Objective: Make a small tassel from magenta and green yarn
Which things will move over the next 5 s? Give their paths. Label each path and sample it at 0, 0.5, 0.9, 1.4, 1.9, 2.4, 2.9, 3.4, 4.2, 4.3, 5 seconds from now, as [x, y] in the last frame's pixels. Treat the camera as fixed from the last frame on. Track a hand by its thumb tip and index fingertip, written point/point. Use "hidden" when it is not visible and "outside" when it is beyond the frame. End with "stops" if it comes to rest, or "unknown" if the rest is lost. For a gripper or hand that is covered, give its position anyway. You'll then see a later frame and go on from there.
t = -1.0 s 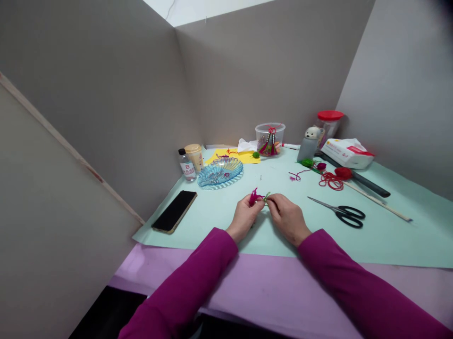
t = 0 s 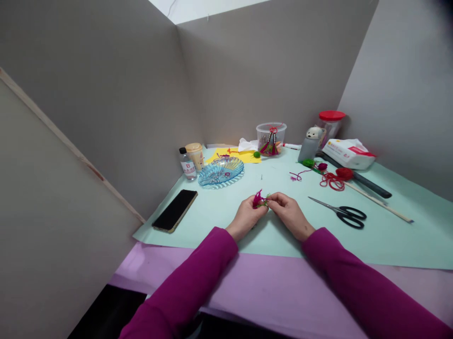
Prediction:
thin metal needle: hidden hidden hidden hidden [272, 196] [277, 196] [281, 197] [285, 198] [276, 199] [280, 197] hidden
left hand: [269, 208]/[267, 204] [270, 211]/[263, 206] [268, 206]/[265, 201] [269, 202]/[264, 203] [266, 200]/[262, 202] [265, 200]/[263, 203] [265, 203]/[263, 204] [262, 199]/[258, 203] [260, 196]/[262, 201] [260, 196]/[262, 201] [265, 206]/[261, 208]
right hand: [269, 202]/[267, 204] [271, 204]/[269, 207] [270, 201]/[271, 205] [271, 203]/[271, 207] [272, 200]/[273, 204] [269, 201]/[270, 204] [272, 208]/[276, 211] [281, 201]/[282, 200] [264, 206]/[272, 209] [267, 204]/[275, 207] [279, 200]/[278, 201]

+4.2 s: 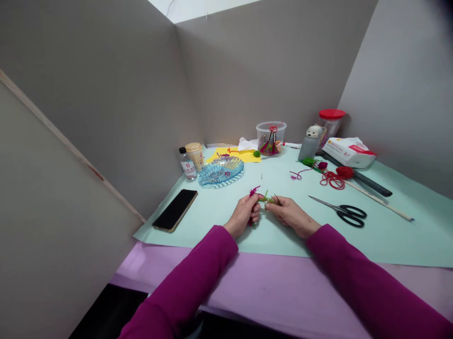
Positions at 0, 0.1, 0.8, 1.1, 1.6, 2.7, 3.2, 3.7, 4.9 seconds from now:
left hand: [261, 195]/[263, 200] [261, 195]/[263, 200] [266, 204]/[262, 206] [264, 203]/[261, 204] [265, 201]/[263, 201] [267, 203]/[264, 204] [268, 201]/[264, 198] [268, 209]/[265, 206] [266, 201]/[263, 202]
right hand: [265, 205]/[273, 208] [268, 203]/[276, 206] [279, 198]/[279, 199] [289, 188]/[288, 189] [270, 203]/[266, 207] [272, 201]/[270, 204] [270, 201]/[267, 206] [276, 197]/[273, 199] [273, 201]/[270, 204]

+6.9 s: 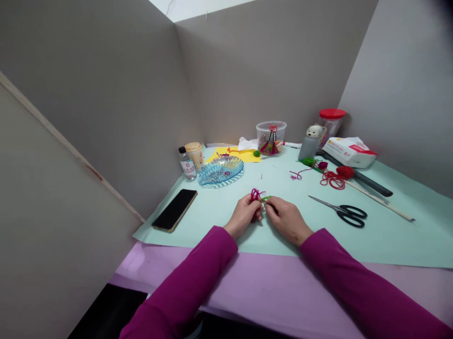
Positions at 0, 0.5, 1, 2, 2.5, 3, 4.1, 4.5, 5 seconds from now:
right hand: [268, 206]/[265, 210] [268, 206]/[265, 210] [269, 204]/[268, 207] [275, 198]/[274, 202] [278, 196]/[277, 204] unknown

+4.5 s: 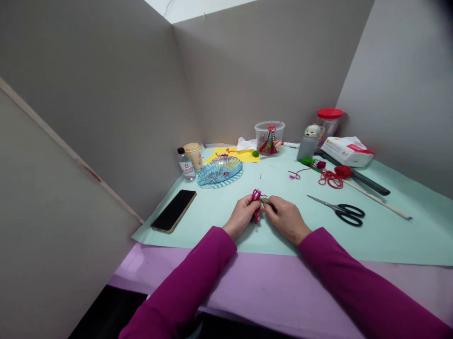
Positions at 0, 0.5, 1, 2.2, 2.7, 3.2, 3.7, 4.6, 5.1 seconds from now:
thin metal needle: hidden hidden [281, 190] hidden hidden hidden hidden [273, 194] [273, 195]
right hand: [268, 206]/[268, 212] [268, 204]/[268, 209] [281, 193]/[280, 197] [268, 205]/[268, 211] [269, 205]/[268, 211] [267, 203]/[268, 209] [267, 203]/[267, 207] [269, 199]/[272, 204] [267, 201]/[271, 208]

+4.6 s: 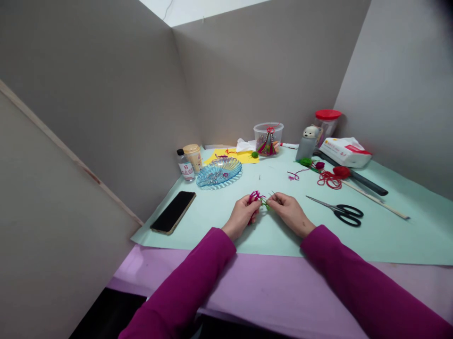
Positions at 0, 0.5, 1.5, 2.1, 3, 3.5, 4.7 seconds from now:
thin metal needle: [273, 194] [274, 195] [283, 192] [279, 191] [277, 200] [276, 194] [275, 194]
left hand: [262, 203]/[257, 205] [262, 203]/[257, 205] [262, 202]/[262, 209] [266, 206]/[265, 209] [257, 203]/[259, 199] [253, 193]/[255, 202] [268, 202]/[260, 204]

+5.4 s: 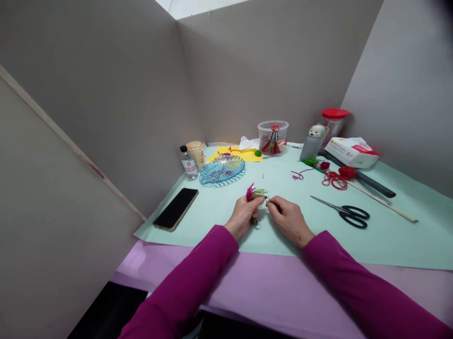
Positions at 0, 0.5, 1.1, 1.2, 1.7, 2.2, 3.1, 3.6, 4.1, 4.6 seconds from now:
thin metal needle: [269, 200] [269, 200] [268, 201] [269, 201] [269, 200] [276, 195] [275, 195] [270, 200] [269, 199] [282, 191]
right hand: [270, 204]/[268, 210] [270, 204]/[268, 208] [270, 204]/[268, 209] [269, 206]/[267, 210] [269, 205]/[267, 210] [275, 199]/[273, 203] [276, 199]/[275, 203] [272, 204]/[270, 209] [271, 204]/[270, 208] [281, 197]/[279, 201]

